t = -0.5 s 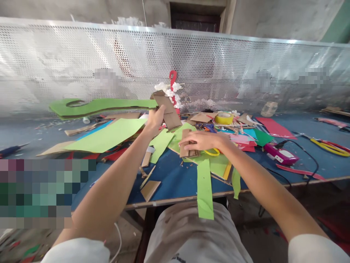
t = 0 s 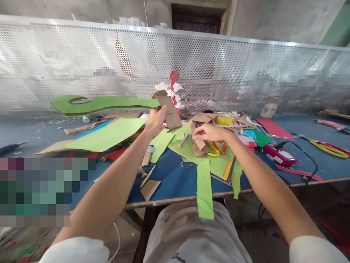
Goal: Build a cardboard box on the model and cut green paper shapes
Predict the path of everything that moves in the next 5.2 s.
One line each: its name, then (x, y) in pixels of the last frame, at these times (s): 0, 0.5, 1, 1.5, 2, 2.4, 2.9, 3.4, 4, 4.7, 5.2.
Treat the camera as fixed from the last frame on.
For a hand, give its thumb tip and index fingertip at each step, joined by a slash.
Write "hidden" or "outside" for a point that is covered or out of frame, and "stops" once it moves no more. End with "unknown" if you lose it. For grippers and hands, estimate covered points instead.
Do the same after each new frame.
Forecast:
green paper model with cardboard box base: (143, 103) (151, 105) (157, 111) (158, 113) (157, 109) (157, 109) (159, 113) (161, 114) (159, 111) (156, 107) (157, 107)
brown cardboard strip: (195, 135) (198, 112) (190, 117) (190, 119) (189, 120) (189, 120) (190, 122) (190, 122) (189, 121) (185, 117) (186, 117)
left hand: (168, 107)/(166, 109) (176, 112)/(174, 116) (183, 117)/(184, 119) (184, 119)/(179, 128) (183, 120)/(179, 127) (183, 121)/(180, 127) (186, 120)/(182, 129) (186, 124)/(181, 130) (185, 124)/(182, 128) (181, 119)/(182, 119) (181, 119)/(181, 120)
right hand: (193, 138)/(195, 141) (195, 118)/(200, 108) (187, 124)/(194, 122) (187, 125)/(194, 125) (187, 125)/(193, 125) (187, 125)/(193, 125) (189, 121)/(194, 121) (189, 121)/(194, 123) (188, 123)/(193, 121) (189, 129)/(189, 115) (189, 129)/(189, 117)

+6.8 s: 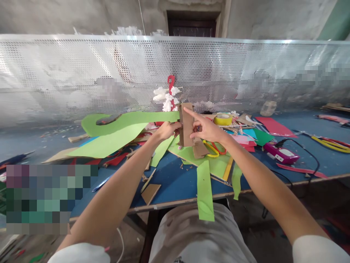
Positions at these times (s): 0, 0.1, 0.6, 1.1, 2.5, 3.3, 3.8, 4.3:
brown cardboard strip: (188, 125) (187, 125) (187, 125) (188, 125) (183, 122) (184, 123) (184, 122) (180, 121)
left hand: (181, 126)/(178, 131) (182, 126)/(178, 131) (181, 126)/(177, 133) (182, 126)/(177, 132) (179, 123)/(178, 125) (180, 125)/(177, 127) (179, 124)/(178, 126) (177, 122)/(179, 121)
right hand: (188, 137)/(183, 108) (188, 137)/(183, 108) (188, 137)/(184, 108) (188, 138)/(184, 109) (186, 132)/(184, 108) (187, 133)/(183, 110) (188, 128)/(186, 107) (190, 118)/(196, 120)

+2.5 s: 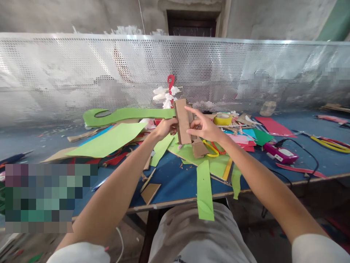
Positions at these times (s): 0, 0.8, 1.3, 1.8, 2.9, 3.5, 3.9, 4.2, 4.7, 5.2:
green paper model with cardboard box base: (155, 113) (156, 115) (157, 115) (163, 114) (169, 115) (176, 117) (169, 115) (164, 113) stops
blue hot glue gun: hidden hidden hidden hidden hidden hidden (210, 131) (210, 131) (210, 130) (212, 110)
brown cardboard strip: (183, 121) (185, 122) (184, 122) (180, 121) (176, 123) (183, 127) (176, 123) (171, 120) stops
left hand: (179, 123)/(178, 125) (180, 124)/(177, 126) (179, 124)/(178, 126) (177, 122)/(180, 121) (167, 109)/(168, 116) (173, 112)/(174, 117) (165, 109)/(166, 117) (160, 107)/(160, 116) stops
right hand: (186, 132)/(184, 107) (187, 133)/(184, 110) (188, 128)/(186, 107) (191, 118)/(196, 120) (190, 117)/(195, 109) (193, 114)/(194, 115) (224, 98)/(219, 101) (213, 112)/(212, 123) (209, 131)/(212, 128) (214, 115)/(218, 114)

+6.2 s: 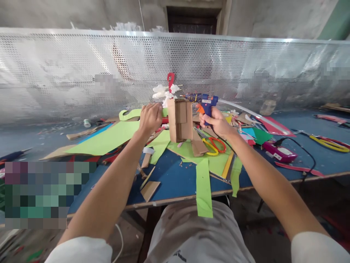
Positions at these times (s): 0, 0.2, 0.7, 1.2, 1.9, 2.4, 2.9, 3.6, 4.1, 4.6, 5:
right hand: (202, 115)/(201, 112) (201, 113)/(200, 114) (200, 109)/(204, 118) (201, 108)/(206, 118) (201, 107)/(208, 118) (203, 107)/(207, 118) (201, 108)/(206, 118) (203, 106)/(211, 118) stops

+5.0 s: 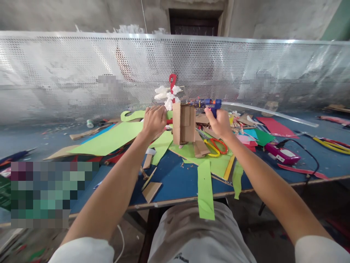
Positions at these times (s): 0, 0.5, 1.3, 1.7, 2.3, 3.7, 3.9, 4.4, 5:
green paper model with cardboard box base: (170, 115) (169, 115) (167, 113) stops
blue hot glue gun: (210, 104) (211, 104) (206, 108) (202, 121) (199, 124) (204, 121) (204, 121) (203, 121) (198, 124)
brown cardboard strip: (177, 123) (175, 123) (174, 121) (169, 117) (170, 118) (170, 118) (170, 118) stops
left hand: (165, 111)/(165, 117) (164, 111)/(164, 117) (162, 109)/(163, 116) (156, 107)/(158, 114) (157, 108)/(159, 114) (156, 108)/(159, 113) (156, 108)/(159, 113) (157, 108)/(159, 114) (159, 109)/(162, 114)
right hand: (204, 108)/(212, 120) (206, 107)/(213, 120) (203, 111)/(204, 121) (200, 125)/(204, 129) (197, 129)/(204, 131) (201, 128)/(205, 129) (201, 128)/(205, 130) (201, 127)/(203, 129) (196, 130)/(201, 131)

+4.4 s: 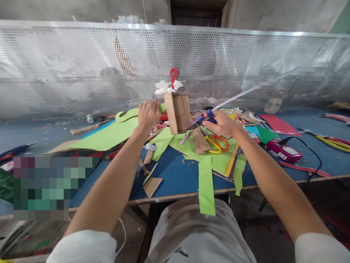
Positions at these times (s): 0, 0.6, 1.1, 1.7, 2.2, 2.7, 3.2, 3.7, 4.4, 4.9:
blue hot glue gun: (205, 117) (200, 120) (207, 116) (207, 111) (212, 111) (211, 119) (211, 124) hidden hidden (215, 127)
brown cardboard strip: (201, 140) (201, 140) (201, 140) (201, 140) (201, 140) (201, 140) (201, 140) (201, 140) (203, 140) (206, 114)
right hand: (202, 123)/(205, 125) (197, 126)/(203, 127) (204, 123)/(209, 124) (208, 114)/(214, 122) (208, 124)/(215, 121) unknown

